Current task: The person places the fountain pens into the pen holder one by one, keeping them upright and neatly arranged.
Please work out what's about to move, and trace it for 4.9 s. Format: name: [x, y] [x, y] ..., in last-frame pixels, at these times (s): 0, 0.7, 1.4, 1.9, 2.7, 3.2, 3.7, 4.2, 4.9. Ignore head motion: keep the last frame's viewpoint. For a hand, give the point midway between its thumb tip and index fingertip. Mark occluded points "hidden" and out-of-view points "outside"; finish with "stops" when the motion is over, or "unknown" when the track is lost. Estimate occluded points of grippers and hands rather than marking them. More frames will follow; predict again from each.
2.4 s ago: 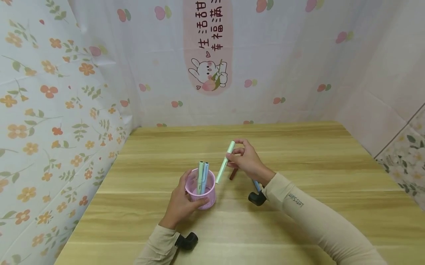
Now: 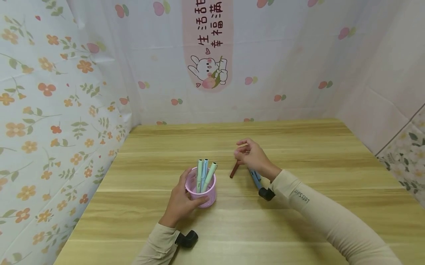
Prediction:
blue fountain pen: [257, 172] [257, 172] [253, 166] [253, 167] [256, 166] [256, 162] [254, 161] [251, 159] [244, 156]
right hand: [237, 148] [250, 149] [254, 156] [256, 160] [257, 160] [258, 153] [256, 152] [254, 149] [248, 146]

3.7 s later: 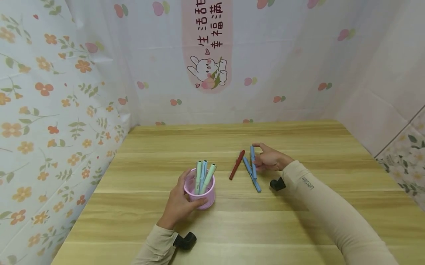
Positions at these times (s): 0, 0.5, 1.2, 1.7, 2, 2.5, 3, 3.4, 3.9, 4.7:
blue fountain pen: [254, 162] [251, 160] [244, 157] [236, 158] [231, 157] [225, 161] [218, 164] [209, 177] [208, 186] [208, 186]
right hand: [256, 153] [254, 150] [248, 147] [242, 147] [238, 146] [233, 148] [225, 153] [220, 163] [222, 161] [242, 153]

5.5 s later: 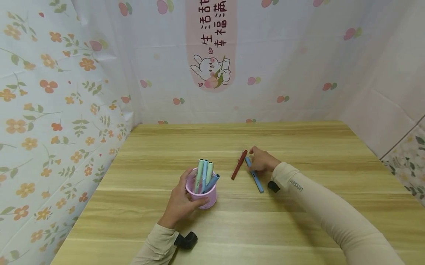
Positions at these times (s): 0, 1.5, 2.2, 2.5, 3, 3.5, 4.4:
blue fountain pen: [254, 174] [250, 168] [241, 162] [237, 159] [231, 154] [225, 155] [213, 161]
right hand: [251, 162] [248, 155] [243, 148] [242, 144] [238, 140] [234, 140] [219, 149]

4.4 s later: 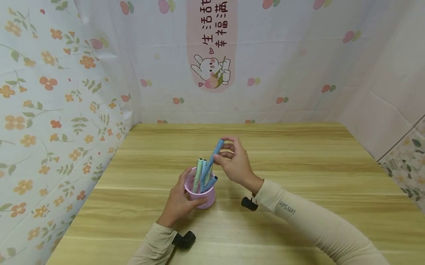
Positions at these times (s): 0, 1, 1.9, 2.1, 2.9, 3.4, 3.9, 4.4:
blue fountain pen: [212, 160] [210, 180] stops
dark red fountain pen: [237, 168] [237, 168] [238, 166] [238, 165] [243, 167] [243, 164] [243, 161] [239, 155]
right hand: [218, 149] [230, 148] [244, 152] [244, 153] [244, 159] [245, 155] [247, 149] [243, 142]

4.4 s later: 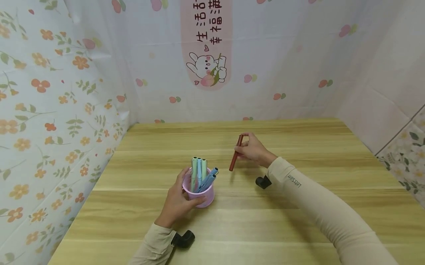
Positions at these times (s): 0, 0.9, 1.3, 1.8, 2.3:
dark red fountain pen: [236, 153] [225, 147] [220, 148] [212, 152] [199, 175]
right hand: [241, 140] [231, 133] [226, 132] [217, 138] [206, 155]

